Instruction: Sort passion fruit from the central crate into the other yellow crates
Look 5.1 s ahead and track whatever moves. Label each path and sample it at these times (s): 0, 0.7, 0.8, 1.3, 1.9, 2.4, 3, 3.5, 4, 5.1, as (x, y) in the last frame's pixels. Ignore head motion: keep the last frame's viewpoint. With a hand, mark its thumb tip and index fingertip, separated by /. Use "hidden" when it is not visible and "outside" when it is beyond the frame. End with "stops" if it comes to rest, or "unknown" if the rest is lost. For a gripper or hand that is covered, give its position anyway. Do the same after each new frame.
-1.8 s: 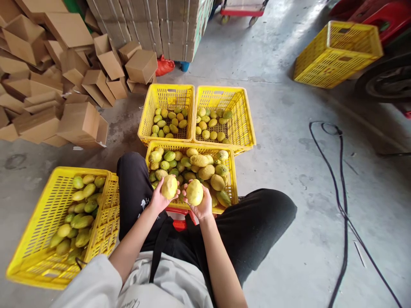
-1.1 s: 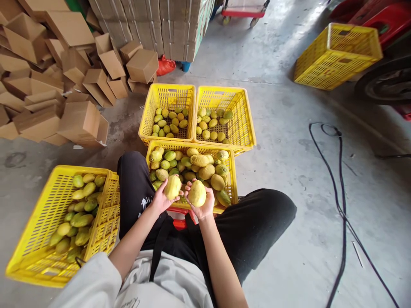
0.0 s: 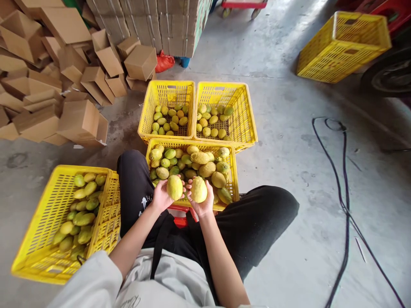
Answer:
yellow-green oval fruit: (175, 187) (171, 188) (170, 188) (169, 181) (173, 185) (176, 187) (169, 181) (172, 181) (173, 182) (172, 184)
left hand: (169, 179)/(179, 175) (166, 175)/(175, 179) (167, 175)/(176, 179) (163, 175)/(172, 172) (168, 178)/(177, 177) (175, 182)/(177, 175) (162, 173)/(172, 170) (166, 176)/(172, 170) (168, 174)/(174, 168) (167, 179)/(175, 174)

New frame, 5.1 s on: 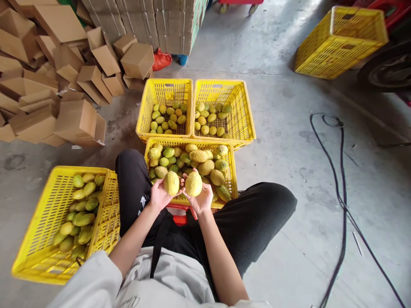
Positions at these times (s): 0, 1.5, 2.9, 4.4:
right hand: (201, 181)/(195, 168) (200, 182)/(193, 172) (197, 178)/(190, 174) (195, 178)/(188, 175)

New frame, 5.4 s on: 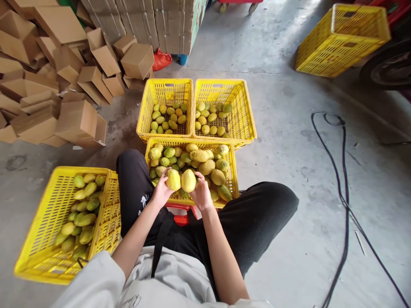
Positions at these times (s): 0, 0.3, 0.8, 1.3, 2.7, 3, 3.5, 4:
left hand: (170, 176)/(171, 166) (177, 180)/(179, 173) (171, 175)/(173, 172) (171, 176)/(175, 175) (178, 182)/(174, 171) (171, 176)/(175, 172) (173, 178)/(174, 175) (168, 177)/(175, 173)

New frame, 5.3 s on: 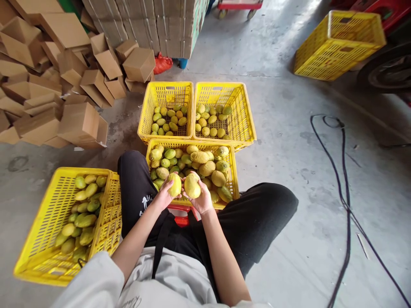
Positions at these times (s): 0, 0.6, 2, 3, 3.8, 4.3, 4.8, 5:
left hand: (173, 179)/(176, 171) (175, 180)/(177, 172) (167, 175)/(174, 171) (174, 180)/(175, 173) (173, 178)/(173, 174) (167, 175)/(172, 170) (168, 173)/(175, 173) (165, 173)/(171, 170)

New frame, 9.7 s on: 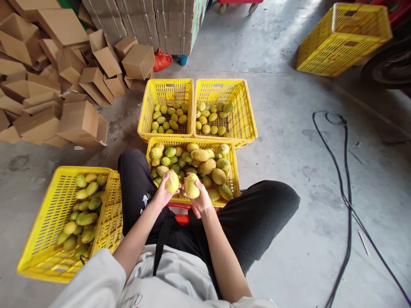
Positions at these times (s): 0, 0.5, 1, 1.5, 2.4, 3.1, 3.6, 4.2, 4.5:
left hand: (169, 172)/(176, 171) (162, 171)/(172, 170) (170, 174)/(174, 173) (164, 170)/(173, 172) (168, 173)/(174, 174) (167, 173)/(170, 167) (170, 175)/(174, 169) (174, 180)/(175, 173) (169, 175)/(175, 170)

